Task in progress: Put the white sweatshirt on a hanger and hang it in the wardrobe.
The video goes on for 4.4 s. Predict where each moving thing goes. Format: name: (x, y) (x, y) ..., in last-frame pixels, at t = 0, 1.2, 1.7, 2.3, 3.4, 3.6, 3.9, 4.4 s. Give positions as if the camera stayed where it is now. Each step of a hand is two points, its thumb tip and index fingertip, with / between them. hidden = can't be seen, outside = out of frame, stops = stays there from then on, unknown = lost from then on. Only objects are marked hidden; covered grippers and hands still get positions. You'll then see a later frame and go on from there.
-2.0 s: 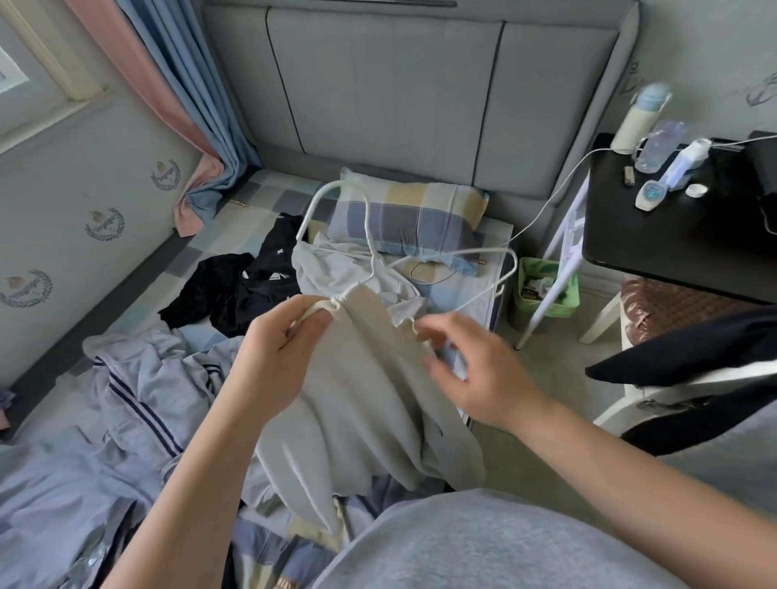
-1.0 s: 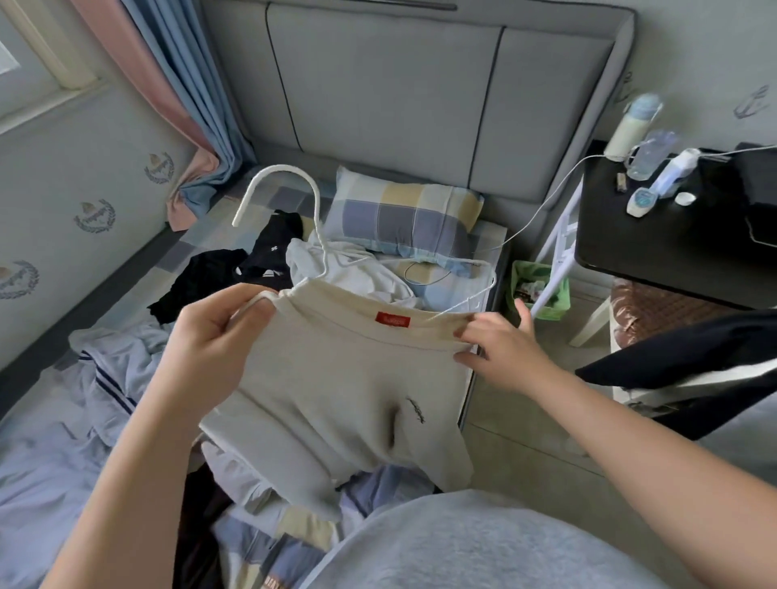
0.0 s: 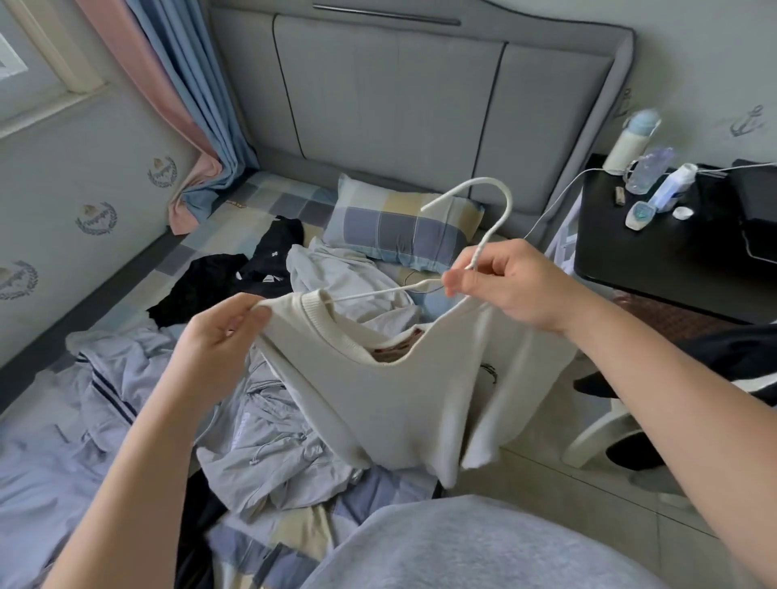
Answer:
white sweatshirt: (395, 395) (310, 401) (324, 401) (342, 401) (379, 379) (393, 385) (464, 391) outside
white clothes hanger: (459, 282) (360, 268) (365, 270) (378, 277) (368, 236) (419, 254) (524, 269) outside
left hand: (264, 307)/(276, 314) (173, 340)/(165, 334) (187, 343)/(176, 334) (244, 322)/(245, 323) (235, 301)/(239, 304) (274, 297)/(276, 300) (371, 282)/(374, 286) (741, 359)/(757, 368)
right hand: (438, 272)/(449, 291) (341, 261)/(353, 286) (343, 268)/(348, 288) (355, 276)/(358, 294) (506, 320)/(526, 286) (529, 306)/(517, 292) (604, 349)/(639, 369) outside

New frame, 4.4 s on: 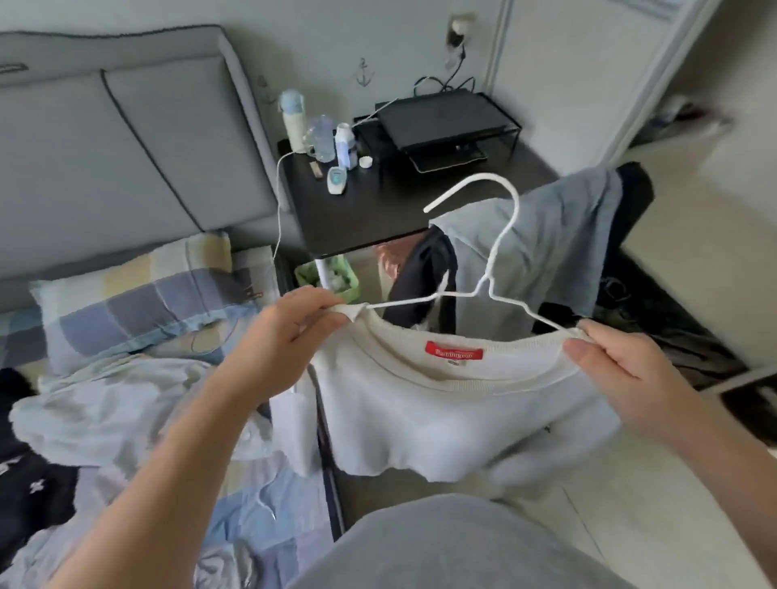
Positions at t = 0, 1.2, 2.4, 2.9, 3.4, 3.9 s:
white sweatshirt: (443, 419) outside outside outside outside outside
white clothes hanger: (486, 289) outside hidden outside outside outside
left hand: (343, 314)/(349, 319) outside outside outside outside outside
right hand: (568, 342)/(598, 367) outside outside outside outside outside

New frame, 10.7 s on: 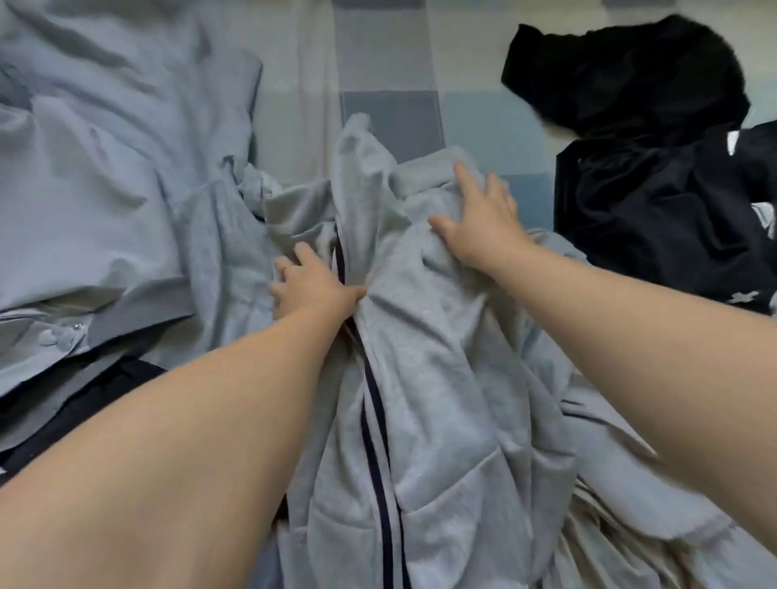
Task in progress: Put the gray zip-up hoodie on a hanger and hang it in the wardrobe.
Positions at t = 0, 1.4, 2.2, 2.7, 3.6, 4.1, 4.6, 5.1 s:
gray zip-up hoodie with striped sleeves: (419, 364) (485, 540) hidden hidden hidden hidden hidden hidden
left hand: (365, 288)/(302, 256) outside/(424, 553) unknown
right hand: (433, 214)/(460, 164) (562, 553)/(608, 580) unknown

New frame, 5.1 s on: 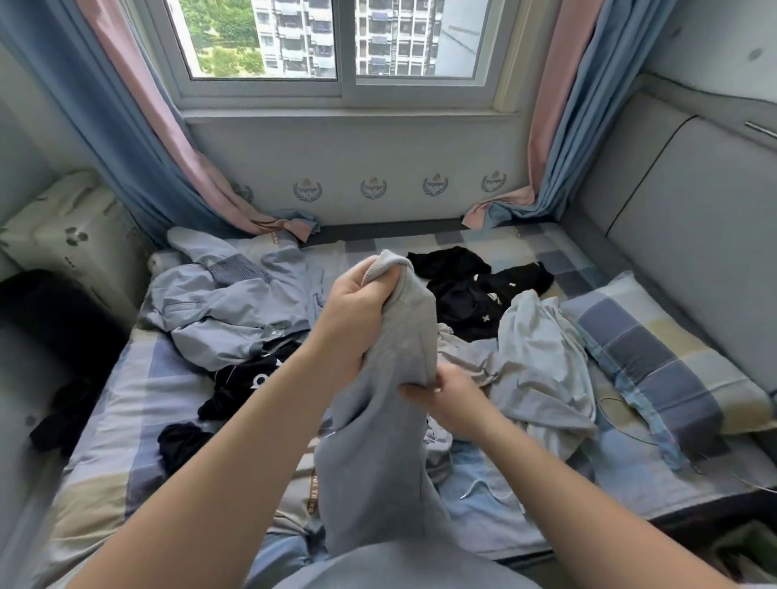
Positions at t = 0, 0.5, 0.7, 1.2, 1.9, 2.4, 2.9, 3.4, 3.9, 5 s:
gray zip-up hoodie with striped sleeves: (382, 419) (414, 421) (432, 426) (374, 413) (401, 426) (422, 426) (393, 420) (420, 421) (426, 407) (410, 447)
left hand: (394, 267)/(411, 274) (401, 338)/(380, 302) (449, 395)/(420, 377) (379, 330)/(385, 341) (356, 354)/(355, 356) (431, 370)/(420, 400) (397, 339)/(407, 352) (427, 412)/(414, 383) (376, 387)/(379, 391) (348, 409)/(366, 402)
right hand: (400, 390)/(402, 381) (434, 332)/(435, 351) (436, 310)/(432, 327) (405, 410)/(414, 369) (470, 328)/(464, 333) (426, 285)/(411, 279) (399, 421)/(400, 399) (454, 333)/(447, 336) (513, 331)/(498, 331) (482, 382)/(475, 380)

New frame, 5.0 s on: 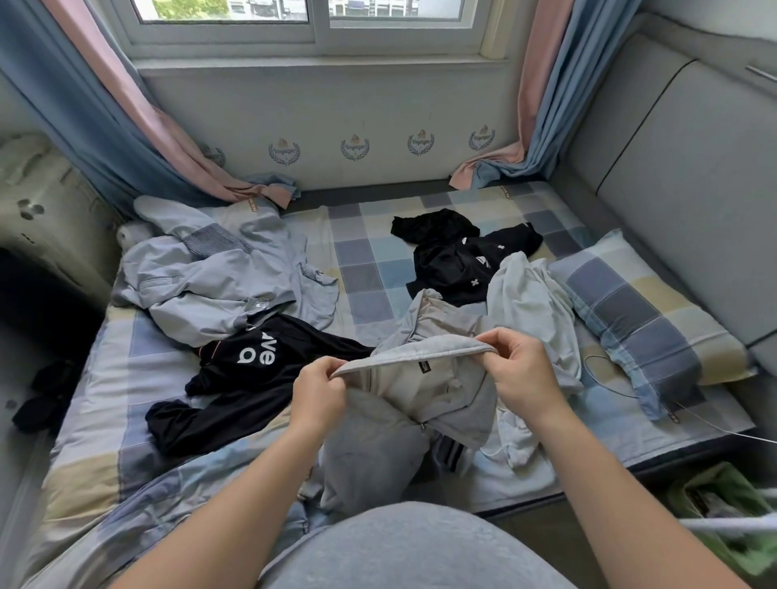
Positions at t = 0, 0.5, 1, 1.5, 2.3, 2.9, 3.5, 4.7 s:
gray zip-up hoodie with striped sleeves: (401, 419) (405, 424) (414, 419) (466, 446) outside hidden hidden hidden
left hand: (336, 384)/(354, 375) (355, 358)/(380, 378) (374, 391)/(358, 384) (455, 384)/(476, 396) outside unknown
right hand: (473, 351)/(466, 349) (493, 358)/(467, 368) (496, 338)/(466, 345) (566, 433)/(561, 433) outside unknown

